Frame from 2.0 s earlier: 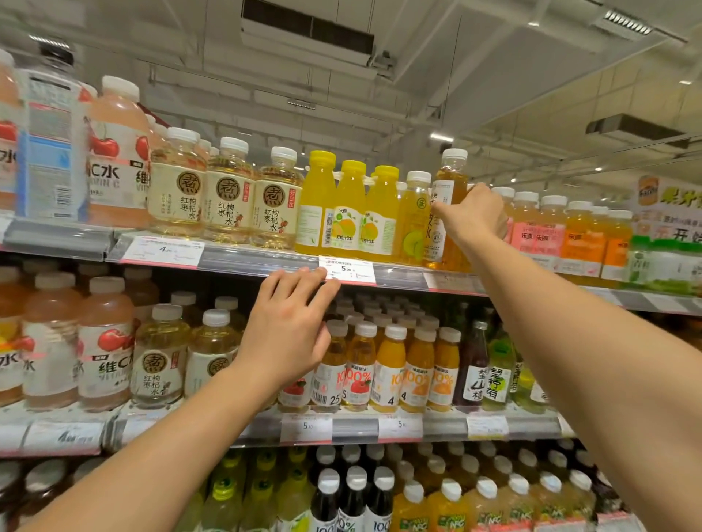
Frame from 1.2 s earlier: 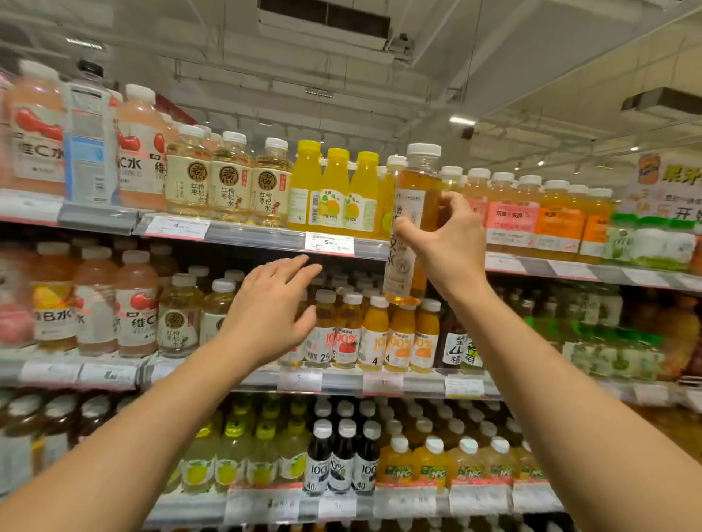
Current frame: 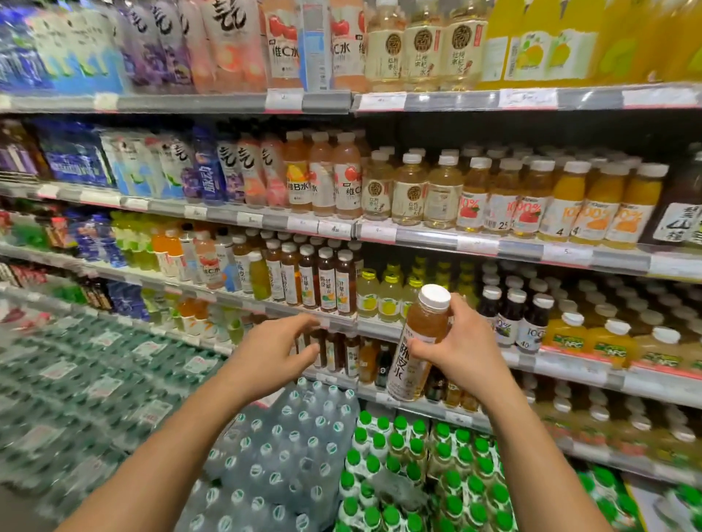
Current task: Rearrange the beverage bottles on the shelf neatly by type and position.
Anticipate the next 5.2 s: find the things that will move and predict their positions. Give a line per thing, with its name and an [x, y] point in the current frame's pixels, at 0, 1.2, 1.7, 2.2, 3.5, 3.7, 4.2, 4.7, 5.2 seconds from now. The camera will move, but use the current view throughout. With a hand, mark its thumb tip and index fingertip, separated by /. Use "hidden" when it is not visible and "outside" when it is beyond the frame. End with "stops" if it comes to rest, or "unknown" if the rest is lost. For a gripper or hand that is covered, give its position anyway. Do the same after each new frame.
amber tea bottle with white cap and white label: [417, 344] [302, 320] [263, 292] [269, 294] [239, 265] [242, 267] [250, 268] [239, 256] [239, 256]
yellow-green juice bottle with white cap: [259, 275] [259, 275] [259, 275] [258, 283] [183, 297] [180, 299] [188, 301] [203, 298] [258, 302]
left hand: [320, 342]/[321, 317] [237, 310]/[241, 297] [238, 270]/[245, 246] [249, 274]/[261, 262] [178, 282]/[182, 266] [177, 286]/[180, 270] [185, 285]/[189, 271] [200, 284]/[204, 270] [243, 271]/[252, 260]
right hand: [406, 346]/[427, 316] [290, 322]/[310, 296] [258, 294]/[279, 275] [265, 297]/[282, 276] [237, 269]/[243, 246] [243, 268]/[247, 245] [249, 265]/[256, 244] [235, 270]/[245, 250] [239, 308]/[258, 293]

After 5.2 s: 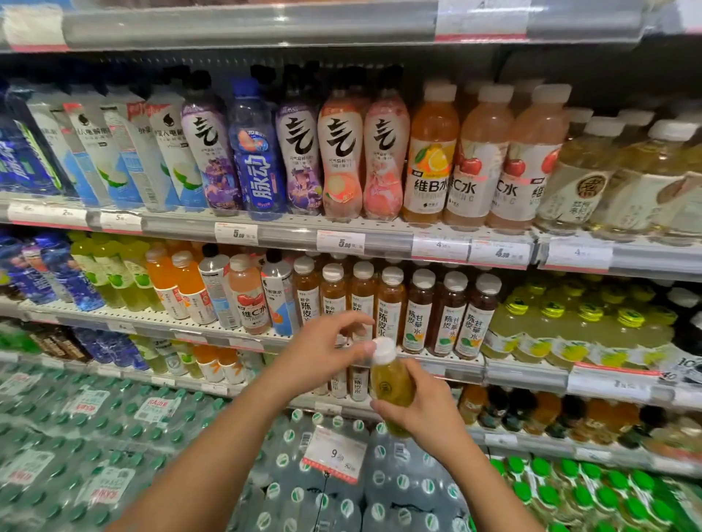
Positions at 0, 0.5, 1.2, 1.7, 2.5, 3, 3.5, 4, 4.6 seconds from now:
yellow-green juice bottle with white cap: [392, 386] [442, 401] [445, 409] [446, 419] [458, 429] [459, 430] [476, 437] [505, 436] outside
left hand: [375, 347]/[376, 321] [313, 279]/[309, 265] [300, 276]/[303, 266] [312, 284]/[309, 264] [339, 288]/[325, 275] [373, 286]/[354, 275] [369, 285]/[354, 274] [382, 309]/[386, 275] [645, 356]/[640, 311]
right hand: [369, 405]/[385, 368] [416, 420]/[435, 389] [418, 426]/[437, 394] [418, 436]/[438, 401] [431, 446]/[451, 412] [432, 447]/[452, 413] [447, 452]/[467, 416] [477, 453]/[499, 421] outside

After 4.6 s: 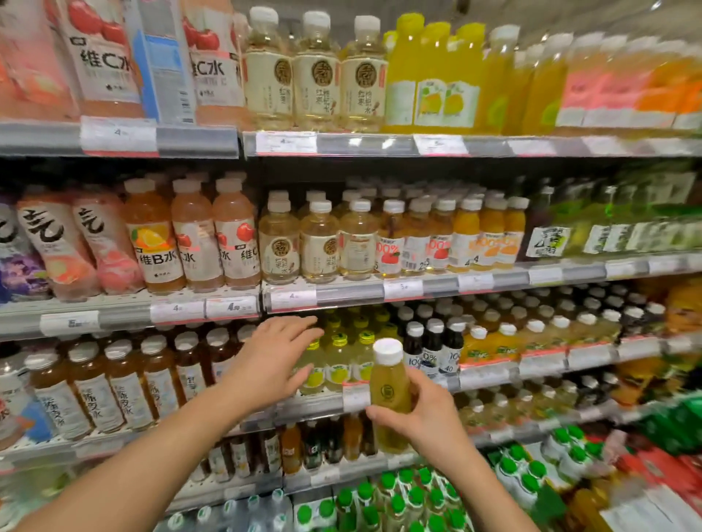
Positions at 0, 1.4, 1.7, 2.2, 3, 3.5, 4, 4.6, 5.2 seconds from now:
yellow-green juice bottle with white cap: [389, 396] [559, 72] [527, 87] [528, 85] [528, 85] [528, 85] [528, 85] [528, 85] hidden
left hand: [314, 366]/[320, 332] [458, 186]/[443, 161] [460, 186]/[444, 162] [458, 187]/[442, 164] [458, 188]/[442, 164] [458, 186]/[443, 159] [460, 189]/[443, 159] [478, 210]/[462, 184] [431, 426]/[420, 413]
right hand: [367, 412]/[379, 382] [543, 69]/[560, 61] [519, 84]/[559, 59] [523, 108]/[547, 112] [551, 42]/[562, 45] [555, 41]/[564, 50] [563, 111]/[562, 100] [554, 249]/[547, 235] [492, 399]/[485, 388]

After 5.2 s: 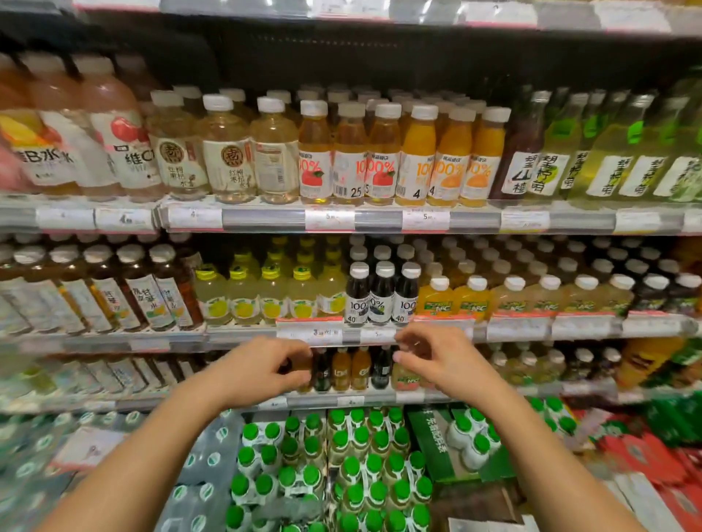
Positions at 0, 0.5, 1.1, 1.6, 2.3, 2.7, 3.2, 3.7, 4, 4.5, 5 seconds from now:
small dark cola bottle with silver cap: [285, 368] [285, 368] [285, 368] [278, 374] [254, 409] [236, 419] [241, 415] [256, 410] [285, 404] [342, 373] [335, 368]
small orange soda bottle with silver cap: [361, 369] [361, 369] [361, 369] [344, 374] [297, 387] [280, 374] stops
left hand: [311, 373]/[312, 358] [287, 383]/[287, 354] [284, 366]/[279, 353] [279, 374]/[280, 360] [253, 407]/[255, 393] [239, 415]/[239, 401] [247, 411]/[245, 396] [267, 401]/[258, 381] [292, 395]/[288, 376] [259, 368]/[253, 357] [266, 364]/[257, 362]
right hand: [394, 355]/[393, 342] [347, 381]/[351, 345] [335, 369]/[346, 354] [334, 368]/[340, 363] [294, 384]/[296, 375] [273, 367]/[279, 365] [271, 355]/[282, 366] [263, 416]/[276, 389] [279, 422]/[291, 403] [334, 379]/[351, 374] [331, 372]/[351, 358]

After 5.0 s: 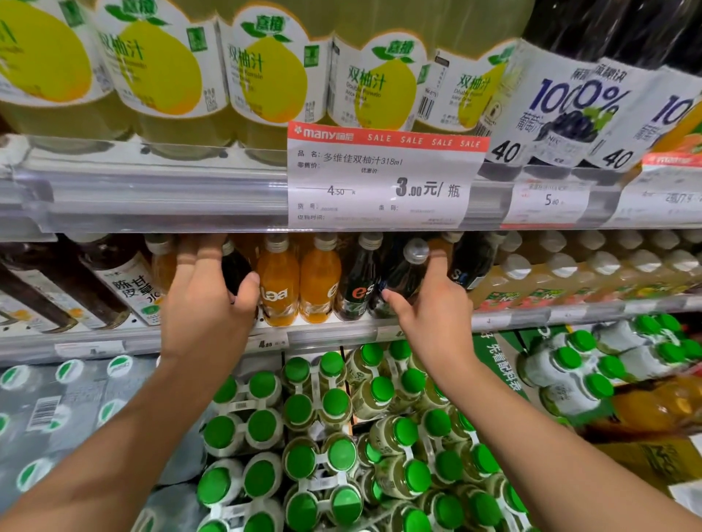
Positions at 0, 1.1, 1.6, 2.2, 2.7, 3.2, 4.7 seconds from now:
small dark cola bottle with silver cap: [235, 272] [238, 283] [236, 284] [196, 336] [139, 394] [121, 424] [459, 308]
small orange soda bottle with silver cap: [440, 252] [430, 272] [432, 274] [424, 328] [259, 325] [215, 296] hidden
left hand: [250, 271]/[226, 268] [226, 279]/[211, 261] [235, 280]/[209, 277] [203, 330]/[199, 303] [151, 374]/[135, 352] [139, 402]/[121, 381] [313, 290]/[306, 235]
right hand: [386, 287]/[425, 260] [421, 275]/[442, 251] [432, 252]/[450, 262] [430, 298]/[450, 307] [274, 307]/[290, 313] [198, 271]/[245, 290] [430, 329]/[466, 309]

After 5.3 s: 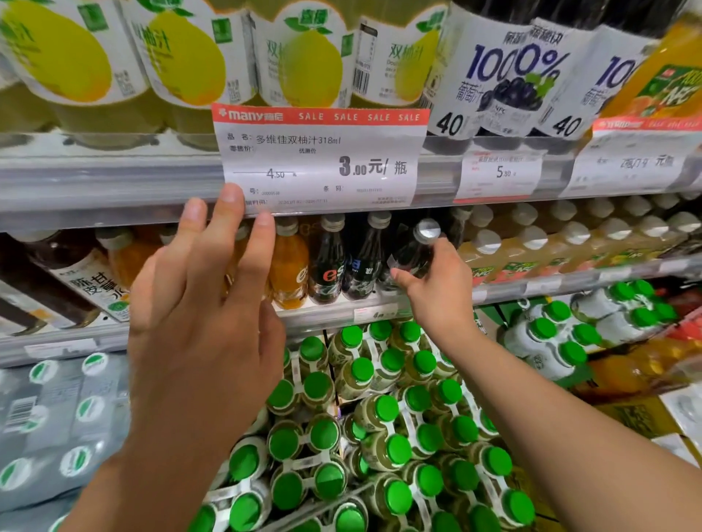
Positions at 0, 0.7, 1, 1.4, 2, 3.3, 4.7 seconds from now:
left hand: [255, 297]/[254, 218] [253, 299]/[252, 221] [257, 305]/[256, 223] [278, 349]/[270, 291] unknown
right hand: [393, 271]/[419, 260] [392, 263]/[428, 251] [406, 288]/[430, 244] [442, 353]/[443, 305] outside/[591, 416] unknown

